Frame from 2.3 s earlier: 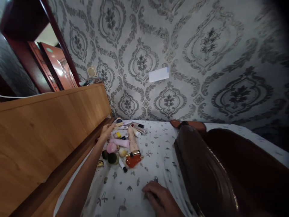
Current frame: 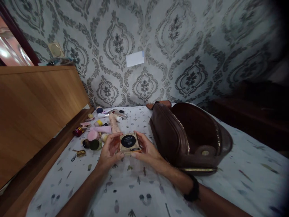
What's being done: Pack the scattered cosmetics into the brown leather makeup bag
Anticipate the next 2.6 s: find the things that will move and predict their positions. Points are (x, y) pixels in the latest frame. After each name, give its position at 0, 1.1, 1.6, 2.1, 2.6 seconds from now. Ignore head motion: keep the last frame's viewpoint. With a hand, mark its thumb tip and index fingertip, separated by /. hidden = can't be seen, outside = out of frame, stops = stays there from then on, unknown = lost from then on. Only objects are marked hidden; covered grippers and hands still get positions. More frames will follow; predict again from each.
square gold compact with black round label: (129, 142) (147, 157) (202, 104) (214, 111) (183, 124)
brown leather makeup bag: (187, 137) (187, 137) (185, 140) (182, 141) (182, 141)
right hand: (131, 153)/(132, 132) (151, 186)/(142, 144) (197, 110)/(192, 102) (211, 111)/(201, 105) (181, 137)/(183, 123)

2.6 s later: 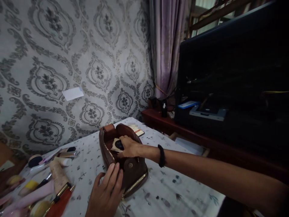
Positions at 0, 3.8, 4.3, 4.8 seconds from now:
brown leather makeup bag: (123, 159) (118, 156) (117, 159) (115, 160)

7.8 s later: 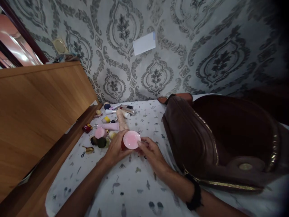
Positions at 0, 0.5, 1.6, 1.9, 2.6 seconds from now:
flat round pink compact: (131, 140) (133, 138) (132, 146) (137, 147) (176, 123)
left hand: (134, 149)/(129, 130) (130, 145)/(127, 132) (132, 151)/(129, 133) (133, 152)/(131, 135) (156, 144)/(156, 131)
right hand: (137, 140)/(137, 141) (136, 145)/(140, 140) (132, 154)/(137, 136) (129, 160)/(135, 138) (166, 141)/(157, 118)

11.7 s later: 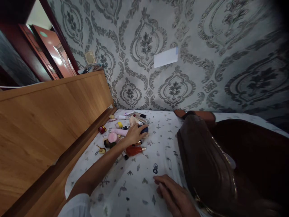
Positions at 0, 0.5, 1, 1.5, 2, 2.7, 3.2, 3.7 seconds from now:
rounded pink jar: (112, 137) (126, 145) (149, 158) (160, 165) (163, 170) (162, 169) (163, 172) (158, 175)
left hand: (146, 133)/(147, 126) (118, 138)/(115, 131) (148, 150)/(152, 149) (163, 177)/(158, 156) (163, 180)/(163, 160) (161, 173)/(158, 160) (165, 185)/(160, 159) (161, 184)/(159, 161)
right hand: (160, 185)/(152, 179) (159, 185)/(151, 182) (161, 177)/(160, 157) (170, 170)/(162, 159) (172, 169)/(161, 163) (169, 172)/(164, 164) (175, 169)/(163, 173) (175, 174)/(161, 167)

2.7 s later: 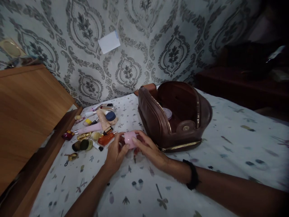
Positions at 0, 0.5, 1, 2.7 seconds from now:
rounded pink jar: (131, 140) (131, 142) (128, 146) (170, 101)
brown leather makeup bag: (174, 116) (174, 116) (174, 116) (164, 126)
left hand: (128, 143)/(126, 135) (134, 150)/(127, 132) (132, 151)/(125, 134) (183, 147)/(193, 142)
right hand: (132, 138)/(130, 135) (136, 133)/(131, 143) (136, 136)/(129, 138) (166, 96)/(168, 99)

